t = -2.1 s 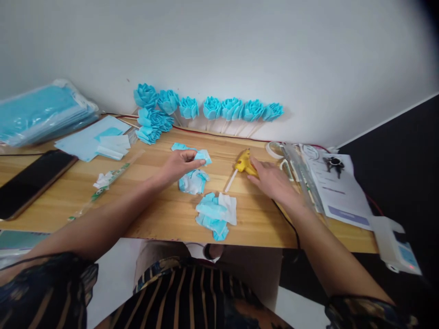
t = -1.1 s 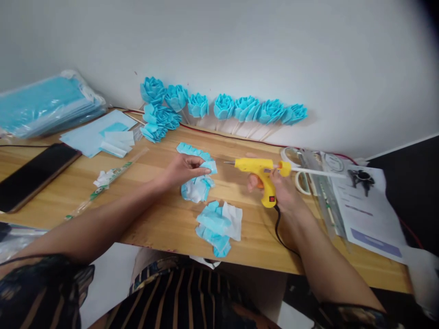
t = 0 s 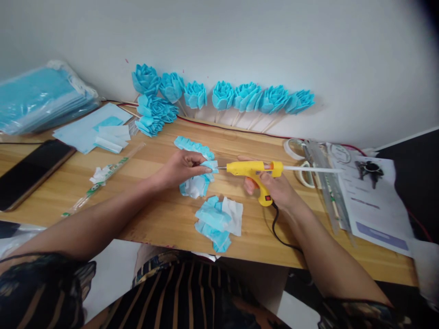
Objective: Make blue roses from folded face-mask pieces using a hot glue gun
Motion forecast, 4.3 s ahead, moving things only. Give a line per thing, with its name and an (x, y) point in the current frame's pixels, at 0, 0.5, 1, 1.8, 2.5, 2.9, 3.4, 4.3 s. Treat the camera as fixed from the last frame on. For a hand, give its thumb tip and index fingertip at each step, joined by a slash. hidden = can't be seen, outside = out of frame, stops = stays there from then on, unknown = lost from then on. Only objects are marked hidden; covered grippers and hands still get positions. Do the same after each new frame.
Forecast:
yellow hot glue gun: (256, 173) (254, 173) (259, 162) (258, 166) stops
folded blue mask petal: (211, 166) (209, 162) (203, 151) (210, 159) (213, 163) (212, 162) (215, 171) (214, 169)
left hand: (213, 170)/(201, 173) (212, 167)/(201, 170) (207, 156)/(200, 161) (214, 166)/(206, 170) (215, 167)/(200, 175) (211, 160)/(201, 169) (213, 168)/(202, 175) (212, 163)/(205, 172)
right hand: (260, 172)/(237, 168) (258, 177)/(237, 162) (255, 170)/(261, 145) (216, 168)/(214, 168) (217, 170)/(220, 172) (223, 167)/(218, 165) (223, 167)/(221, 159) (227, 166)/(224, 167)

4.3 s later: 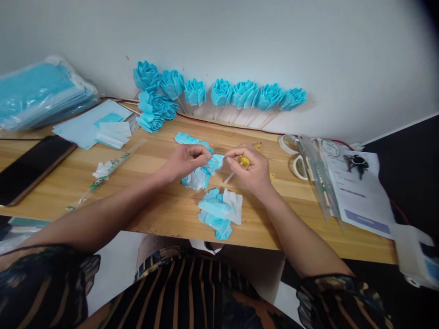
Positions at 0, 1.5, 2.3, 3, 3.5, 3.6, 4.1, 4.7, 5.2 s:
left hand: (213, 156)/(206, 164) (218, 162)/(210, 169) (214, 159)/(206, 167) (215, 166)/(211, 168) (214, 160)/(201, 169) (214, 159)/(201, 169) (215, 162)/(205, 169) (210, 154)/(203, 165) (213, 156)/(206, 166)
right hand: (228, 159)/(224, 159) (224, 159)/(222, 161) (223, 162)/(217, 163) (224, 161)/(218, 162) (224, 161)/(218, 163) (223, 162)/(218, 163) (225, 160)/(218, 162) (228, 159)/(226, 138) (220, 164)/(221, 140)

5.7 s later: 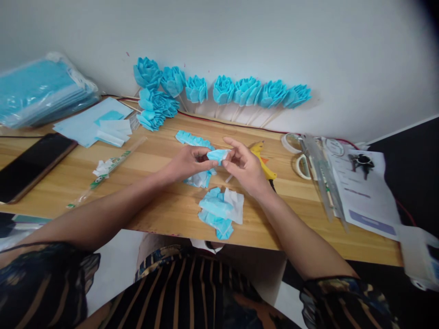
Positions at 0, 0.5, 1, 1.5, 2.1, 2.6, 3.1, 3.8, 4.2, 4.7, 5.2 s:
left hand: (219, 164)/(211, 166) (216, 162)/(211, 164) (216, 162)/(211, 166) (217, 161)/(207, 166) (216, 156)/(206, 166) (215, 156)/(205, 165) (215, 158)/(206, 167) (217, 154)/(211, 161) (215, 150)/(206, 161) (221, 160)/(211, 163) (216, 163)/(207, 167)
right hand: (222, 162)/(221, 139) (228, 155)/(226, 145) (226, 159)/(221, 161) (227, 159)/(218, 159) (228, 160)/(215, 158) (227, 162)/(213, 159) (223, 160)/(223, 144) (223, 164)/(219, 145) (222, 165)/(216, 146) (226, 157)/(224, 140) (222, 164)/(217, 145)

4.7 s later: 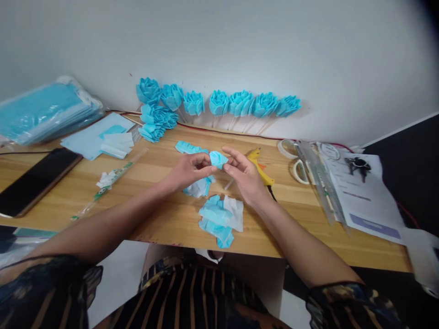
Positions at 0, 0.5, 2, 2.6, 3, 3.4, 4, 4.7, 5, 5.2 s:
folded blue mask petal: (218, 160) (213, 167) (217, 166) (222, 165) (219, 167) (220, 167) (222, 165) (218, 162) (207, 145) (204, 141)
left hand: (218, 169)/(209, 172) (214, 172)/(205, 176) (215, 171)/(207, 173) (220, 173)/(214, 174) (215, 167)/(210, 171) (215, 167)/(210, 172) (216, 172)/(212, 174) (212, 167)/(207, 170) (205, 154)/(200, 156) (201, 149)/(197, 152)
right hand: (222, 166)/(221, 150) (219, 172)/(214, 155) (223, 168)/(218, 152) (222, 169)/(219, 151) (221, 171)/(216, 153) (219, 173)/(215, 153) (221, 172)/(218, 152) (241, 154)/(238, 139) (255, 171)/(255, 154) (255, 175)/(255, 160)

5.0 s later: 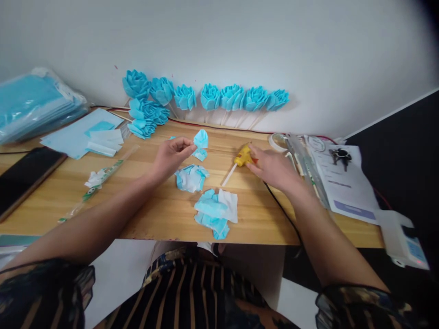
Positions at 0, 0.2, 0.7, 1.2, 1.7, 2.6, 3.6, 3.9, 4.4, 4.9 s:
yellow hot glue gun: (245, 157) (244, 159) (252, 143) (237, 157) (230, 160) stops
right hand: (249, 164)/(249, 148) (249, 168)/(248, 154) (253, 143)/(243, 145) (236, 155)/(231, 164) (225, 160)/(227, 173) (222, 161)/(229, 173) (227, 158)/(232, 170) (225, 157)/(231, 168) (224, 157)/(231, 168) (222, 161)/(225, 165)

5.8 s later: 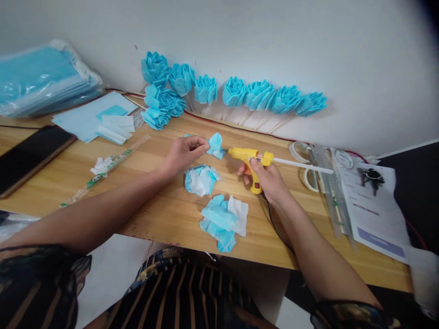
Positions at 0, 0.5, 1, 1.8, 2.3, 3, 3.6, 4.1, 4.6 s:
yellow hot glue gun: (251, 160) (272, 157) (277, 161) (284, 168) stops
folded blue mask petal: (215, 143) (218, 144) (225, 151) stops
left hand: (213, 147)/(208, 151) (214, 149)/(208, 152) (216, 155)/(213, 158) (209, 150)/(214, 150) (208, 154)/(214, 155) (211, 157)/(216, 156) (212, 157)/(217, 156) (212, 157)/(217, 157) (210, 153)/(216, 152)
right hand: (249, 158)/(242, 164) (262, 164)/(270, 143) (252, 150)/(247, 141) (233, 149)/(232, 153) (232, 150)/(229, 154) (232, 151)/(228, 154) (236, 145)/(229, 138) (229, 149)/(220, 142) (235, 143)/(226, 135)

